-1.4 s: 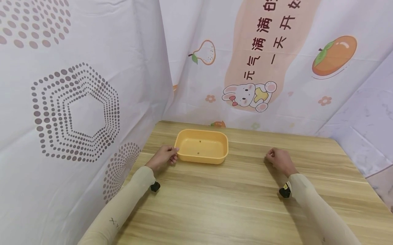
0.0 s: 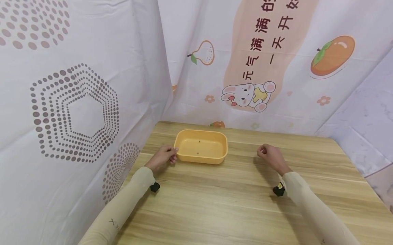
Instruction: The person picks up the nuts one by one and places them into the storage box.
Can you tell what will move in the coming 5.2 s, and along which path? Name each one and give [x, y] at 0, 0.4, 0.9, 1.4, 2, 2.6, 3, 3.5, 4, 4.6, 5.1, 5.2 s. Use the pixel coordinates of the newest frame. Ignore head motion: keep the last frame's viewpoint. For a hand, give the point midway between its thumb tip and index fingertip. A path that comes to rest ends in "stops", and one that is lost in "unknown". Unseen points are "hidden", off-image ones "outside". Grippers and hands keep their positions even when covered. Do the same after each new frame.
small metal nut: [258, 154] [256, 153] [253, 152] [250, 152] [248, 152] [244, 152] [242, 153] [239, 153] [236, 152] [231, 152] [227, 151] [227, 151]
right hand: [259, 152] [257, 152] [255, 151] [251, 150] [248, 150] [244, 151] [242, 151] [239, 152] [235, 152] [231, 152] [227, 152] [227, 153]

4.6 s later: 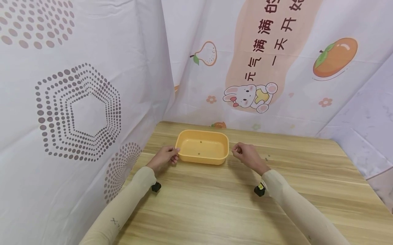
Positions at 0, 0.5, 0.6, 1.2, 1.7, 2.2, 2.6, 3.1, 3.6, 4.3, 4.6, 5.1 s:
right hand: [232, 152] [228, 153] [228, 153] [225, 154] [226, 154] [231, 153] [237, 154] [247, 154] [260, 154] [269, 157] stops

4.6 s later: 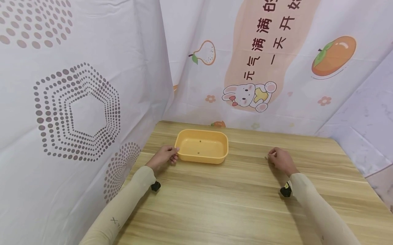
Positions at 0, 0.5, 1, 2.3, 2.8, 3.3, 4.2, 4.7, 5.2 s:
small metal nut: hidden hidden hidden [266, 156] [262, 155] [260, 155] [256, 154] [252, 153] [249, 151]
right hand: [270, 156] [269, 156] [270, 159] [269, 157] [265, 155] [261, 155] [257, 155] [254, 154] [250, 152]

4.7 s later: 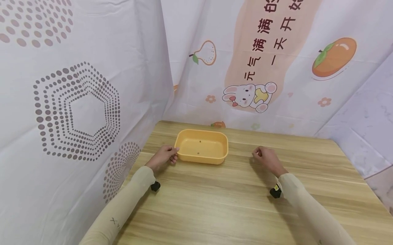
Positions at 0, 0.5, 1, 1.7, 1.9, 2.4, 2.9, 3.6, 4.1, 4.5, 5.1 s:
small metal nut: [252, 153] [249, 152] [244, 151] [239, 151] [238, 151] [235, 151] [233, 152] [230, 151] [227, 151] [226, 151] [200, 155]
right hand: [254, 155] [250, 153] [245, 152] [240, 152] [239, 152] [236, 153] [233, 154] [230, 153] [227, 153] stops

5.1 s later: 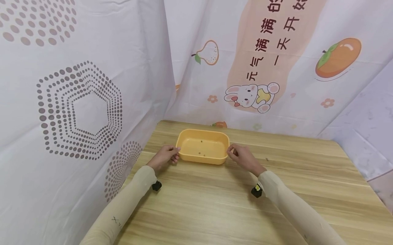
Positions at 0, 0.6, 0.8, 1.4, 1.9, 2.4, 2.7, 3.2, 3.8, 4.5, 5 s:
right hand: [227, 154] [236, 156] [240, 158] [251, 160] [258, 163] [263, 163] [268, 162] [270, 162] [267, 162] stops

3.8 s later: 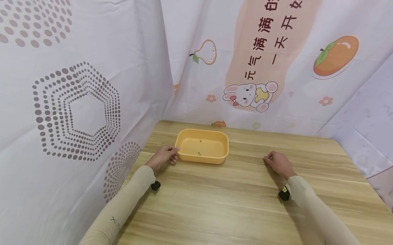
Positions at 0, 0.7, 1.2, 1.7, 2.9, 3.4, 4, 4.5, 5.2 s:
small metal nut: [264, 158] [263, 158] [264, 158] [264, 157] [260, 158] [259, 156] [256, 155] [253, 155] [249, 154]
right hand: [266, 161] [265, 162] [266, 163] [266, 163] [262, 159] [260, 158] [257, 156] [254, 156] [251, 155]

